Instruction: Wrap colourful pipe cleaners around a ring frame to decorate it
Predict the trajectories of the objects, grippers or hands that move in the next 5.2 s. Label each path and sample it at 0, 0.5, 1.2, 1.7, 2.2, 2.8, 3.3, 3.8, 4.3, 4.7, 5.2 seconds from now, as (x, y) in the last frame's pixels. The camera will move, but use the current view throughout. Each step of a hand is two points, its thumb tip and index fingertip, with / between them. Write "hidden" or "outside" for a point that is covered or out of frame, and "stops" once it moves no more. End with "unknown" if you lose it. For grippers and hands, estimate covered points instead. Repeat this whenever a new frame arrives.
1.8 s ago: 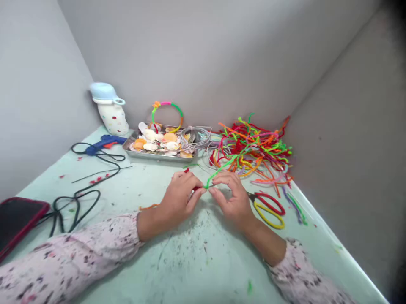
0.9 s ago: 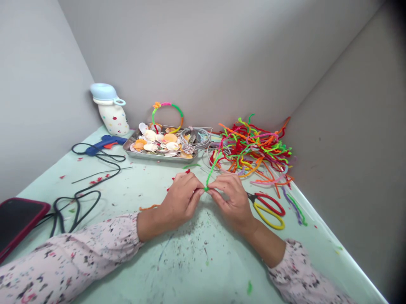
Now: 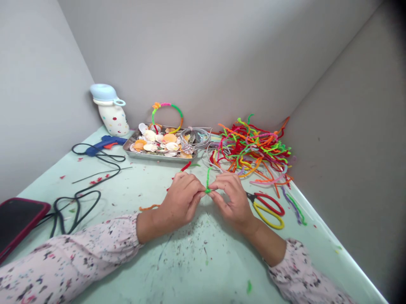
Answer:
green pipe cleaner: (208, 181) (208, 192) (209, 194) (207, 188) (208, 193) (213, 212) (224, 205) (225, 197) (224, 187) (224, 183) (222, 182)

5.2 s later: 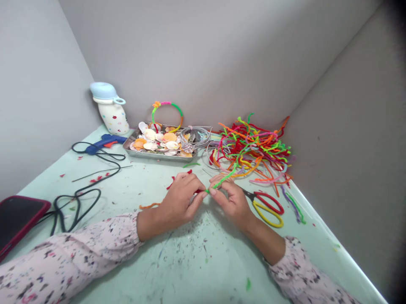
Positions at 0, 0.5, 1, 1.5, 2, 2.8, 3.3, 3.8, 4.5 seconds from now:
green pipe cleaner: (222, 181) (217, 179) (214, 174) (214, 175) (208, 176) (208, 184) (207, 190) (207, 194) (210, 206)
right hand: (211, 190)/(211, 194) (212, 189)/(211, 196) (210, 190)/(211, 185) (211, 189)/(209, 186) (211, 189)/(209, 187) (212, 189)/(208, 187) (212, 189)/(210, 190) (213, 188)/(211, 191) (212, 188)/(212, 195)

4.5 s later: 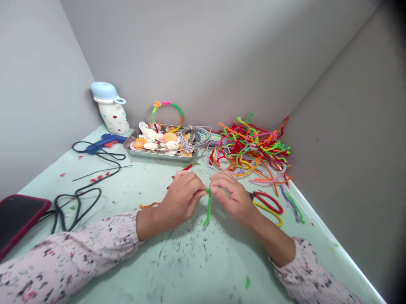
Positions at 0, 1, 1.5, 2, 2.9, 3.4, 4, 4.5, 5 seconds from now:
green pipe cleaner: (209, 205) (208, 205) (207, 203) (205, 206) (208, 202) (212, 186) (211, 181) (210, 177) (209, 177)
right hand: (211, 188)/(211, 195) (211, 186)/(209, 194) (211, 191)/(207, 186) (209, 192)/(207, 190) (209, 191)/(209, 189) (207, 192)/(210, 194) stops

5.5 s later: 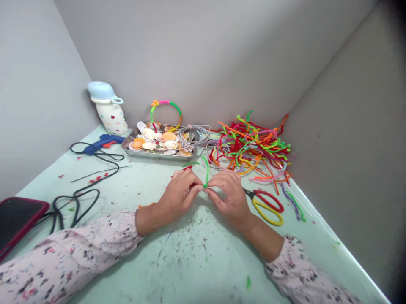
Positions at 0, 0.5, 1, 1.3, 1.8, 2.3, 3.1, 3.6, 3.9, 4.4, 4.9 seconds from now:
green pipe cleaner: (207, 174) (208, 174) (207, 174) (206, 174) (204, 176) (203, 178) (207, 187) (207, 194) (208, 197) (209, 199) (211, 202)

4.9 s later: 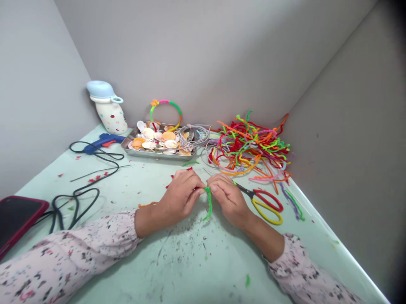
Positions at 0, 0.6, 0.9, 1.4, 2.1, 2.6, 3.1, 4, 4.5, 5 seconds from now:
green pipe cleaner: (210, 203) (208, 200) (212, 199) (216, 186) (215, 180) (214, 180) (212, 180) (208, 175) (205, 176) (202, 180)
right hand: (213, 186)/(209, 195) (208, 189)/(205, 185) (208, 188)/(205, 185) (208, 189)/(207, 190) (210, 187)/(212, 195) (212, 186)/(212, 197) (211, 186)/(214, 197) (209, 188)/(208, 185) stops

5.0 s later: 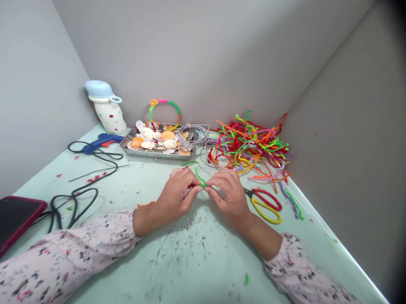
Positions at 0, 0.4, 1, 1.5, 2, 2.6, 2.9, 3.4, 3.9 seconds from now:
green pipe cleaner: (201, 180) (203, 184) (205, 187) (204, 192) (207, 195) (211, 186) (221, 181) (209, 189) (212, 187)
ring frame with red and green wrapping: (199, 185) (199, 184) (200, 186) (201, 187) (201, 188) (202, 178) (208, 168) (198, 182) (199, 178)
left hand: (201, 187)/(201, 189) (201, 187)/(201, 190) (201, 187)/(202, 191) (202, 188)/(202, 191) (203, 188)/(202, 191) (195, 175)/(200, 172) (183, 163)/(185, 165) (193, 172)/(191, 186) (189, 169)/(187, 171)
right hand: (207, 188)/(206, 186) (208, 188)/(206, 187) (208, 188)/(207, 188) (210, 186)/(207, 191) (209, 186)/(206, 191) (215, 179)/(213, 184) (227, 173)/(222, 176) (215, 188)/(211, 188) (217, 185)/(213, 186)

